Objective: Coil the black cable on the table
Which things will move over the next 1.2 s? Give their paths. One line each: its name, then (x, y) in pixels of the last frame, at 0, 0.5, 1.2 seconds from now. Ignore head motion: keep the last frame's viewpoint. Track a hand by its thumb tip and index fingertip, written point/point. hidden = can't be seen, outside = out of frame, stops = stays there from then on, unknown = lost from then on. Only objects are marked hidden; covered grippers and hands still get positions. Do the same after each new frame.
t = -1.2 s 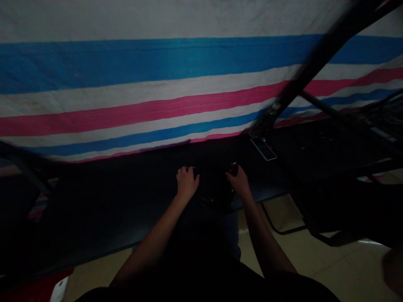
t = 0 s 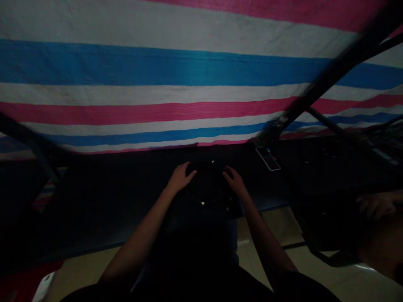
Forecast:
coiled black cable: (207, 183) (197, 184) (143, 196)
left hand: (194, 172)/(192, 163) (185, 178)/(180, 166) (105, 199)/(107, 193)
right hand: (222, 173)/(223, 167) (209, 181)/(213, 172) (173, 182)/(170, 177)

